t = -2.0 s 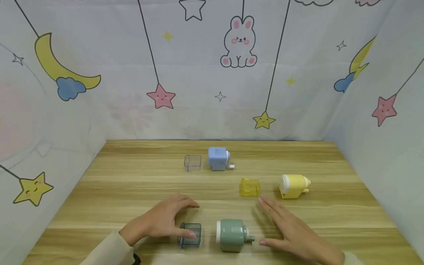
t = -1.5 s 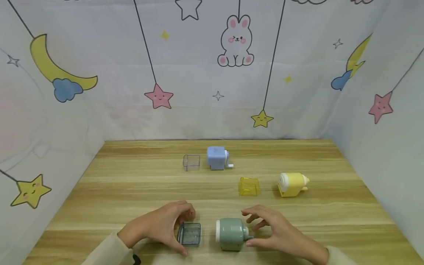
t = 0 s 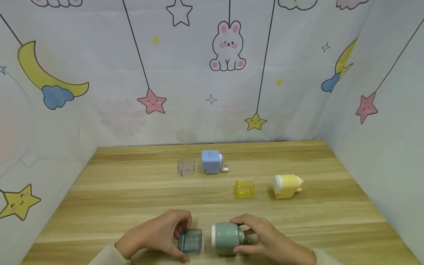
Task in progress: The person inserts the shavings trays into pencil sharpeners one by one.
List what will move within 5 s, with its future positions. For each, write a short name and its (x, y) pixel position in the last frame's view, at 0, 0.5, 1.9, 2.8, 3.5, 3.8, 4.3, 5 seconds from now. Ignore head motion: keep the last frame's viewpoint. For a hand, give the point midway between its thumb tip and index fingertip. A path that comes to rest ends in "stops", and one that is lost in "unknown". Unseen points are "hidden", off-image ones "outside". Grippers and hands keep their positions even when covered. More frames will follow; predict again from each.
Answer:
translucent teal shavings tray: (191, 241) (196, 241) (201, 240) (204, 239) stops
left hand: (185, 241) (190, 242) (197, 241) (199, 240) (202, 240) stops

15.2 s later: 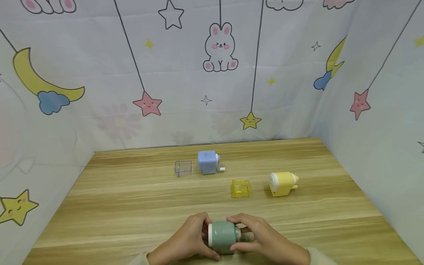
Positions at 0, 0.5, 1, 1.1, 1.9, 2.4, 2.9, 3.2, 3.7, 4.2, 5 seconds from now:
left hand: (213, 240) (214, 240) (214, 240) (215, 239) (213, 238) (205, 228) (205, 219) (207, 215) (211, 210) (212, 206) (216, 200)

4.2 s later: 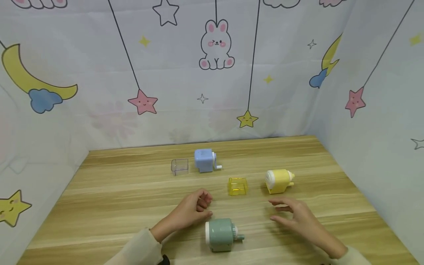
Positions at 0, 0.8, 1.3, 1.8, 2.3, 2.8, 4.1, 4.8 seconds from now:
left hand: (209, 204) (213, 198) (216, 193) (218, 189) (225, 186) (228, 185) (229, 185) (232, 186)
right hand: (264, 208) (285, 198) (288, 187) (288, 180) (282, 176) (279, 177) stops

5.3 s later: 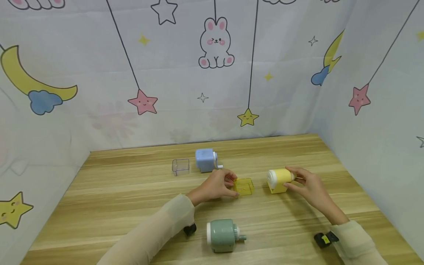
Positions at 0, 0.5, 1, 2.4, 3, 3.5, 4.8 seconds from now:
translucent yellow shavings tray: (244, 187) (246, 187) (247, 187) (251, 187) (252, 186) (254, 186) (259, 185)
left hand: (234, 186) (236, 187) (237, 187) (240, 186) (242, 185) (244, 184) (248, 184)

